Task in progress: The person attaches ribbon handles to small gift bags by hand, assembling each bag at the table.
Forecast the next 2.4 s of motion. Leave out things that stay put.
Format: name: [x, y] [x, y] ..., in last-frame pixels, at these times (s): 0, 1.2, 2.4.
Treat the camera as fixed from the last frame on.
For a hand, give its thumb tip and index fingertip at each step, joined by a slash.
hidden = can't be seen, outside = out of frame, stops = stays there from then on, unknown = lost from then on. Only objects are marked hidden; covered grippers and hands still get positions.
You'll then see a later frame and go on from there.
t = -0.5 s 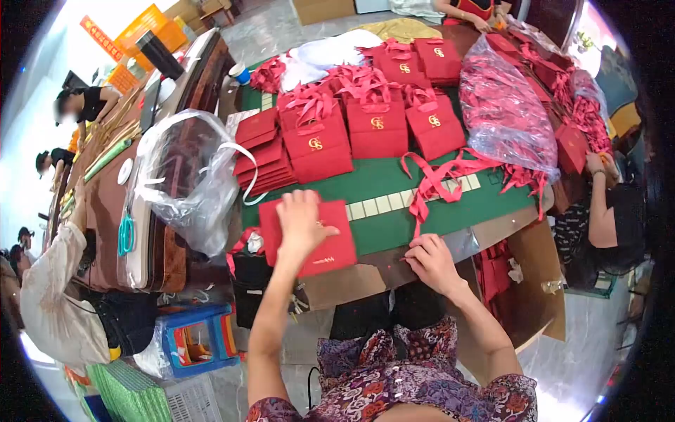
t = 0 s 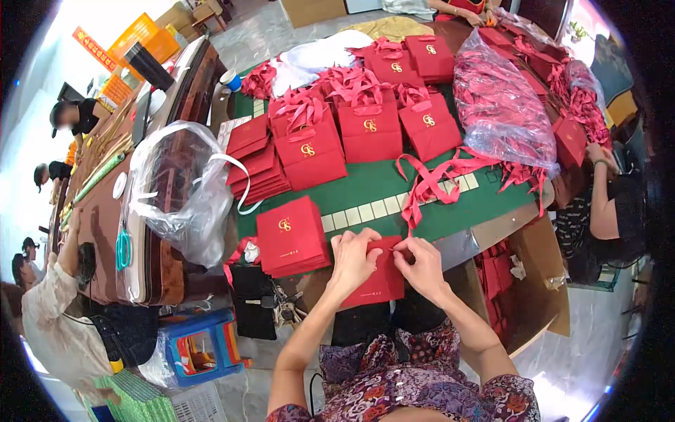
red ribbon handle: [411, 212] [407, 215] [406, 232]
left hand: [379, 250]/[374, 238] [392, 247]/[384, 242] [388, 232]/[381, 234]
right hand: [398, 255]/[400, 250] [399, 248]/[397, 240] [423, 260]/[429, 255]

